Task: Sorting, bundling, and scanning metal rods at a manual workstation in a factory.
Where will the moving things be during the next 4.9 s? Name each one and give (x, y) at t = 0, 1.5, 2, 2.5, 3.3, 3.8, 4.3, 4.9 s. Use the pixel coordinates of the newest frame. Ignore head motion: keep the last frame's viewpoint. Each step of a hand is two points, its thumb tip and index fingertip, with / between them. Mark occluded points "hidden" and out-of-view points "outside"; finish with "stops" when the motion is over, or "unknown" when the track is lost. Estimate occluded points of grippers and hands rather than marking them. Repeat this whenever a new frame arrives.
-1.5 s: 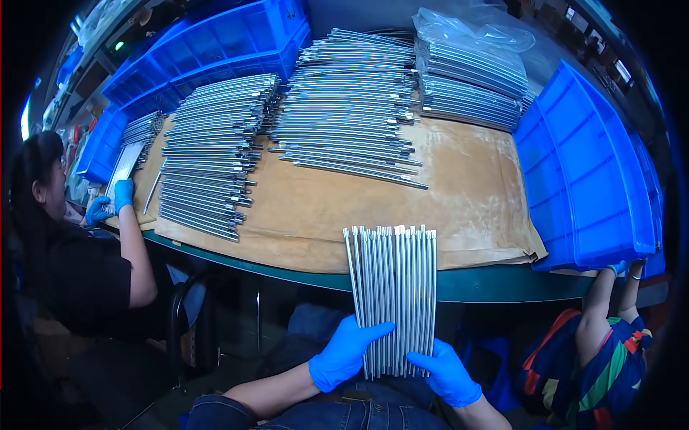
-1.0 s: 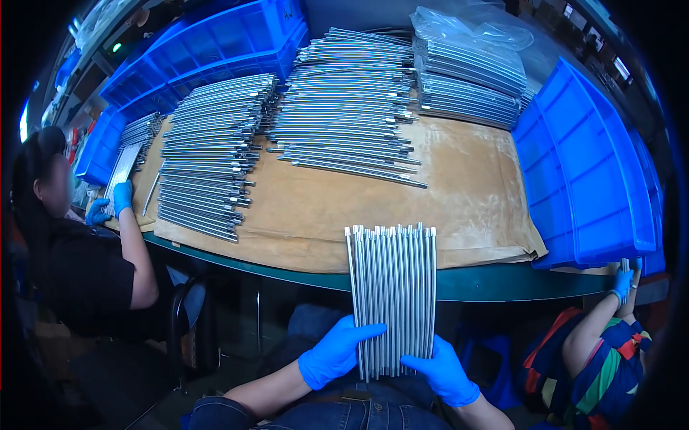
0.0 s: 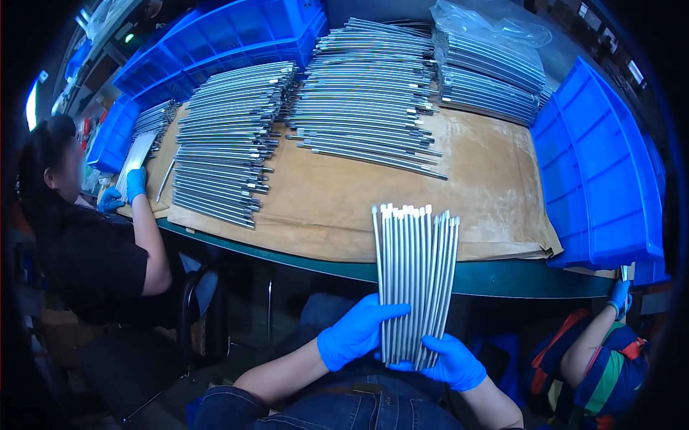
left hand: (406, 308)/(417, 299) (393, 306)/(403, 299) (399, 311)/(407, 299) (396, 310)/(404, 300) (393, 307)/(400, 299) (389, 304)/(398, 297) (391, 304)/(398, 299) (397, 306)/(403, 294)
right hand: (424, 338)/(403, 324) (427, 342)/(409, 318) (421, 344)/(412, 324) (426, 342)/(415, 329) (426, 338)/(419, 324) (424, 343)/(419, 324) (428, 338)/(416, 325) (420, 338)/(403, 325)

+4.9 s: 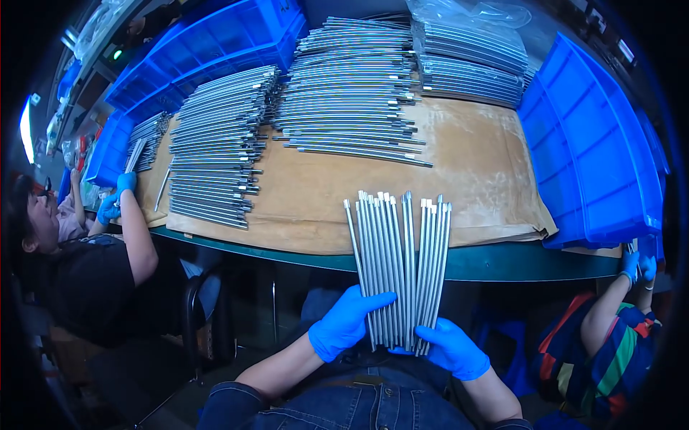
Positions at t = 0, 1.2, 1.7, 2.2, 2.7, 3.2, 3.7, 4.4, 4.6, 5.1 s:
bundle of metal rods: (398, 273) (401, 274) (400, 276) (403, 274) (399, 274) (392, 276) (351, 281) (322, 128) (315, 139) (349, 154)
left hand: (392, 296)/(399, 283) (403, 298)/(419, 281) (403, 302)/(430, 286) (405, 302)/(430, 285) (401, 303)/(427, 285) (393, 302)/(420, 286) (345, 286)/(373, 293) (259, 167)/(286, 127) (325, 150)/(310, 84) (370, 154)/(384, 126)
right hand: (417, 327)/(400, 315) (412, 322)/(393, 319) (443, 329)/(433, 308) (452, 212)/(460, 173) (482, 255)/(494, 223) (449, 271)/(453, 231) (353, 274)/(315, 251) (321, 177)/(316, 158) (319, 186)/(316, 173) (337, 207)/(336, 193)

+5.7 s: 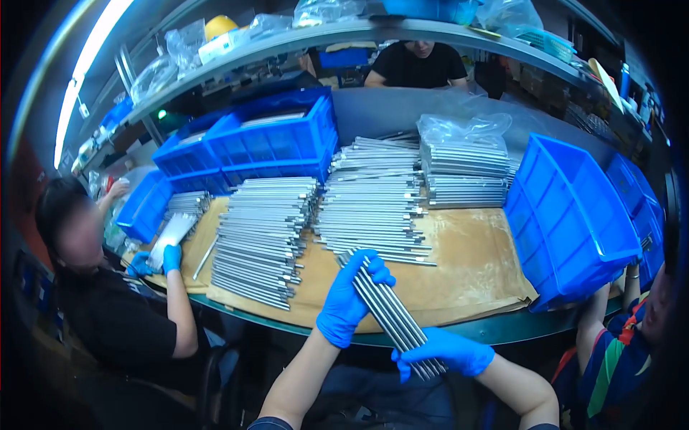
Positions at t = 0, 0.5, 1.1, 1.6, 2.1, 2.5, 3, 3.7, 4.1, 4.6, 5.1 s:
bundle of metal rods: (390, 314) (425, 344) (413, 348) (413, 351) (413, 351) (413, 351) (412, 347) (410, 348) (410, 347) (414, 347) (416, 349)
left hand: (356, 257)/(367, 254) (433, 358)/(441, 360) (413, 357)/(422, 360) (403, 358)/(414, 360) (406, 360)/(415, 358) (410, 362)/(417, 359) (411, 357)/(417, 355) (411, 359)/(417, 355) (411, 360)/(416, 355) (423, 356)/(432, 351) (425, 354)/(434, 349)
right hand: (402, 357)/(392, 357) (423, 379)/(410, 380) (410, 383)/(391, 381) (423, 389)/(406, 379) (419, 392)/(408, 381) (419, 392)/(407, 381) (417, 388)/(407, 376) (414, 389)/(406, 379) (415, 387)/(407, 377) (416, 383)/(397, 382) (408, 389)/(399, 384)

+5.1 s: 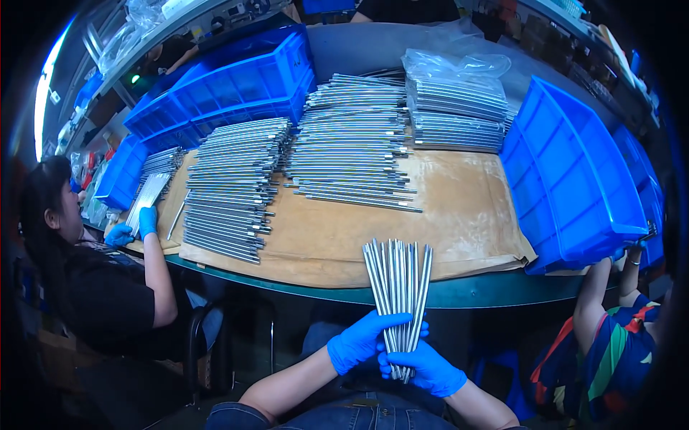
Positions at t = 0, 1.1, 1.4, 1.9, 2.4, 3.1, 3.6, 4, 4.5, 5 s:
bundle of metal rods: (399, 307) (328, 232) (313, 245) (322, 235) (333, 223) (334, 238) (343, 238) (320, 237) (348, 217) (319, 233)
left hand: (408, 315)/(419, 308) (336, 233)/(351, 209) (313, 249)/(328, 228) (324, 237)/(341, 211) (337, 221)/(354, 188) (334, 253)/(355, 213) (344, 253)/(365, 213) (323, 245)/(333, 211) (362, 217)/(370, 164) (303, 238)/(329, 185)
right hand: (389, 354)/(380, 347) (342, 265)/(342, 247) (335, 272)/(336, 255) (337, 267)/(340, 250) (340, 264)/(343, 244) (342, 269)/(341, 253) (350, 270)/(351, 252) (336, 268)/(340, 250) (347, 260)/(350, 243) (338, 266)/(341, 250)

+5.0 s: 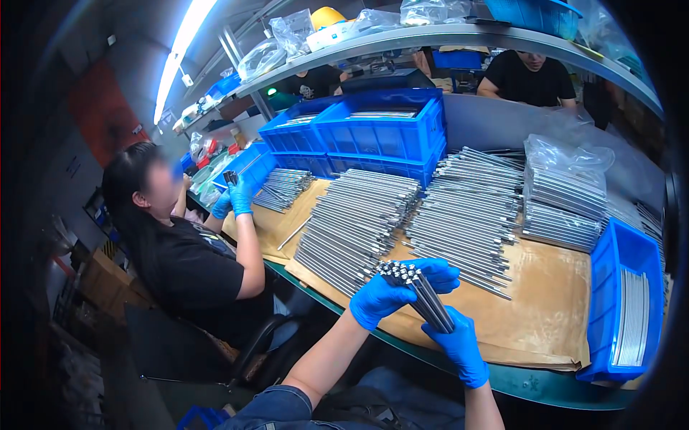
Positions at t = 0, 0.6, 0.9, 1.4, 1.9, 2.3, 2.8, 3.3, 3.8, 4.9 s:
bundle of metal rods: (422, 296) (422, 299) (423, 298) (445, 285) (444, 287) (445, 289) (445, 289) (447, 291) (441, 293) (609, 220)
left hand: (412, 299)/(444, 260) (409, 305)/(446, 265) (412, 302)/(448, 259) (452, 274)/(463, 250) (447, 278)/(459, 257) (449, 279)/(456, 263) (450, 279)/(455, 261) (456, 287)/(462, 269) (449, 289)/(458, 271) (452, 292)/(464, 279)
right hand: (425, 327)/(432, 314) (424, 329)/(432, 315) (424, 329)/(432, 314) (434, 324)/(438, 311) (435, 325)/(437, 309) (437, 327)/(437, 313) (433, 328)/(436, 312) (436, 329)/(436, 313) (433, 331)/(433, 314) (568, 283)/(581, 265)

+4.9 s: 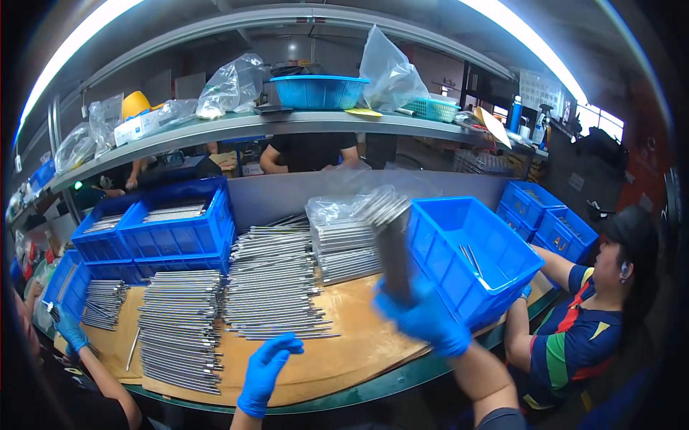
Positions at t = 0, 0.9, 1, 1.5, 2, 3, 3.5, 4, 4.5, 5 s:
bundle of metal rods: (392, 247) (518, 249) (518, 251) (493, 256) hidden hidden hidden hidden hidden hidden
bundle of metal rods: hidden hidden hidden (269, 329) (269, 329) (271, 329) (278, 340) (271, 337) (271, 334) (280, 346)
left hand: (288, 351)/(292, 338) (329, 388)/(333, 381) unknown
right hand: (376, 304)/(381, 287) (526, 252)/(525, 250) (526, 255)/(526, 251) (489, 262)/(489, 257) (493, 255)/(492, 251) (290, 336)/(292, 308) (299, 353)/(298, 324) (297, 354)/(287, 323) (299, 341)/(298, 327) (315, 349)/(317, 337)

